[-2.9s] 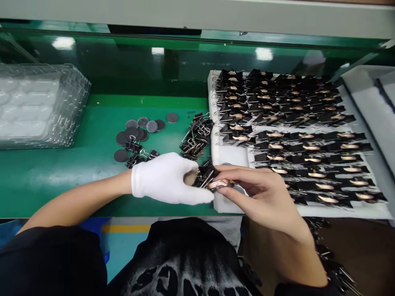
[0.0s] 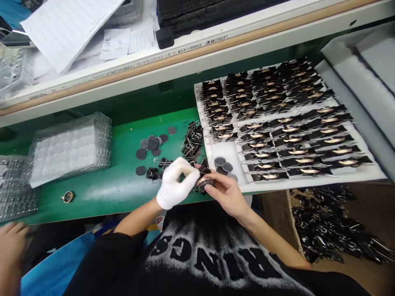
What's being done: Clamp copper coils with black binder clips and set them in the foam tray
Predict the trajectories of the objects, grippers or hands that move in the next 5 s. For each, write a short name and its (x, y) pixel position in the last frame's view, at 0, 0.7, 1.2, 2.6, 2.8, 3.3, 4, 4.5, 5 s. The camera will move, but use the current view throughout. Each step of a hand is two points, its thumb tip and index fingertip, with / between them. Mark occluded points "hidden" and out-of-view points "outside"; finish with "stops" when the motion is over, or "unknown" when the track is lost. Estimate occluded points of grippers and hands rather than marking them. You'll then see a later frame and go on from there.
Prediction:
copper ring coil: (206, 183) (220, 188) (212, 195) (161, 131) (161, 133) (160, 134) (157, 134) (154, 132) (193, 146)
black binder clip: (202, 168) (206, 181) (158, 137) (148, 136) (148, 136) (150, 136) (150, 136) (147, 135) (185, 149)
left hand: (196, 171)/(192, 177) (201, 189)/(187, 190) (156, 140)/(150, 152) (134, 112)/(135, 124) (137, 112)/(136, 121) (132, 118)/(133, 124) (132, 119)/(134, 124) (129, 116)/(137, 119) (191, 154)/(189, 151)
right hand: (204, 186)/(199, 181) (221, 190)/(216, 188) (212, 196)/(207, 196) (162, 136)/(160, 130) (161, 137)/(159, 131) (163, 138)/(159, 131) (160, 138)/(155, 131) (155, 136)/(154, 132) (198, 138)/(207, 141)

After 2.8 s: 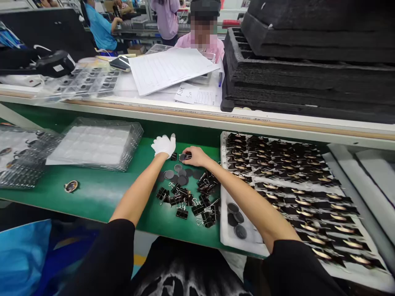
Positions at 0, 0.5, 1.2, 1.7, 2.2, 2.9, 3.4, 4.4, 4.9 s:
copper ring coil: (183, 157) (182, 158) (179, 156) (179, 155) (219, 183) (243, 194) stops
copper ring coil: (72, 187) (72, 187) (72, 187) (72, 187) (72, 187) (72, 187) (72, 187) (140, 177) (145, 165)
black binder clip: (173, 156) (174, 156) (174, 156) (174, 155) (214, 184) (236, 191) stops
left hand: (172, 133)/(166, 139) (166, 136)/(162, 140) (165, 137)/(162, 140) (166, 134)/(169, 138) (216, 191)/(211, 186) (236, 195)/(231, 186) (148, 173)/(142, 166) (146, 177)/(141, 178) (151, 162)/(148, 165)
right hand: (184, 161)/(183, 155) (184, 162)/(183, 155) (181, 162)/(179, 154) (180, 159)/(179, 155) (232, 180)/(235, 185) (254, 225)/(247, 214) (235, 220)/(235, 212) (234, 222)/(234, 212) (236, 219)/(233, 210)

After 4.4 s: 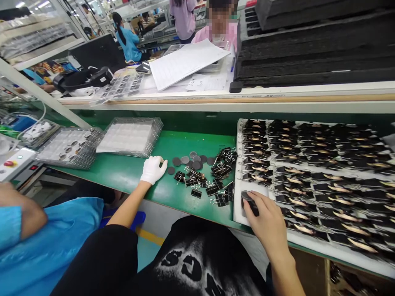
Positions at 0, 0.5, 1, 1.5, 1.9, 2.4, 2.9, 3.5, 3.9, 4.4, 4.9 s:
copper ring coil: (160, 163) (165, 153) (162, 160) (174, 148) (228, 154) (239, 162) (241, 171) (241, 180) (234, 175) (220, 158) (204, 140)
black binder clip: hidden hidden hidden hidden hidden hidden hidden hidden (194, 172) (188, 141) hidden
dark gray round pad: hidden hidden (247, 194) (248, 192) (249, 188) (241, 169) (241, 173) (242, 180) (235, 175) (221, 158) (204, 140)
left hand: (165, 162)/(162, 164) (170, 149)/(167, 153) (168, 160)/(160, 152) (176, 147)/(175, 140) (227, 153)/(233, 147) (240, 162)/(246, 164) (239, 170)/(248, 162) (192, 171)/(196, 167) (196, 170)/(195, 168) (185, 144)/(182, 148) (200, 133)/(195, 142)
right hand: (246, 201)/(247, 193) (249, 199)/(247, 191) (248, 198)/(247, 190) (249, 198)/(248, 189) (252, 193)/(248, 186) (243, 180)/(244, 167) (240, 178)/(241, 171) (242, 181)/(241, 176) (236, 177)/(235, 172) (219, 158)/(218, 157) (204, 140)/(204, 137)

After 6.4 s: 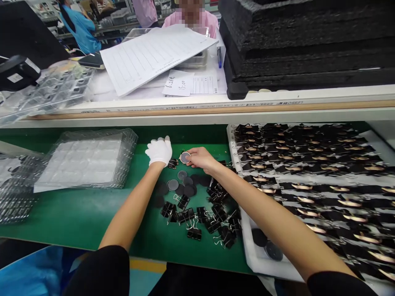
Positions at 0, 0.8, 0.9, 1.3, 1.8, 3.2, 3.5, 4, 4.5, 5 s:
copper ring coil: (185, 158) (178, 163) (178, 163) (178, 163) (180, 157) (255, 198) (266, 218) (261, 213) (273, 211) (287, 208)
black binder clip: (173, 164) (172, 164) (173, 164) (172, 164) (173, 156) (240, 196) (251, 213) (252, 217) (266, 214) (286, 208)
black binder clip: hidden hidden hidden hidden hidden hidden hidden hidden (277, 207) (273, 194)
dark gray round pad: (185, 157) (178, 162) (178, 162) (178, 163) (180, 156) hidden hidden hidden hidden hidden
left hand: (167, 138)/(162, 142) (160, 141)/(159, 143) (160, 141)/(159, 144) (160, 140)/(160, 144) (173, 155)/(173, 150) (251, 209)/(227, 206) (266, 227)/(241, 223) (267, 226)/(244, 220) unknown
right hand: (184, 159)/(184, 156) (178, 163)/(179, 162) (178, 163)/(179, 162) (176, 164)/(179, 164) (181, 157)/(183, 163) (268, 208)/(257, 189) (289, 215)/(265, 201) (330, 191)/(272, 208) (359, 190)/(305, 208) (359, 194)/(298, 196)

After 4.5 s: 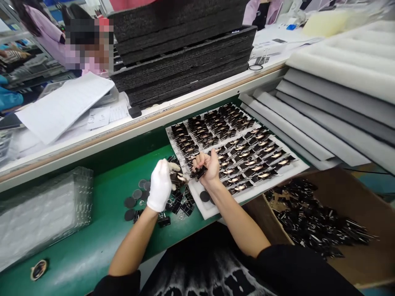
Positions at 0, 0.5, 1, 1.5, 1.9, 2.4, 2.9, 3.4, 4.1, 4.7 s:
copper ring coil: (192, 176) (194, 170) (195, 167) (196, 168) (207, 182) (216, 191) (214, 193) (213, 193) (203, 176) (205, 180)
black binder clip: (186, 179) (185, 170) (190, 169) (191, 171) (202, 184) (210, 191) (210, 194) (209, 194) (198, 178) (199, 179)
black binder clip: (199, 173) (199, 166) (200, 167) (201, 168) (212, 181) (220, 191) (218, 193) (220, 194) (210, 177) (210, 177)
dark gray round pad: hidden hidden hidden hidden (207, 180) (216, 189) (214, 192) (214, 191) hidden hidden
right hand: (219, 143)/(204, 165) (225, 145)/(207, 160) (224, 144)/(205, 161) (228, 146)/(209, 163) (239, 165)/(214, 167) (225, 173)/(213, 181) (217, 179)/(228, 196) (227, 174)/(222, 193) (216, 195)/(214, 192) (211, 196)/(209, 193)

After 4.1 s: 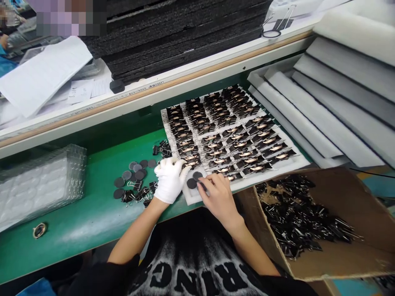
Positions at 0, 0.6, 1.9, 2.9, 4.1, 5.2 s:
copper ring coil: (39, 230) (39, 230) (39, 230) hidden (108, 181) (96, 148)
dark gray round pad: (197, 176) (197, 176) (187, 187) (184, 194) (170, 197) (161, 159)
left hand: (188, 167)/(184, 164) (190, 167)/(185, 165) (156, 181)/(157, 174) unknown
right hand: (201, 184)/(199, 180) (196, 184)/(195, 181) (192, 184)/(187, 181) (184, 196)/(186, 189) (171, 195)/(170, 191) (156, 159)/(152, 156)

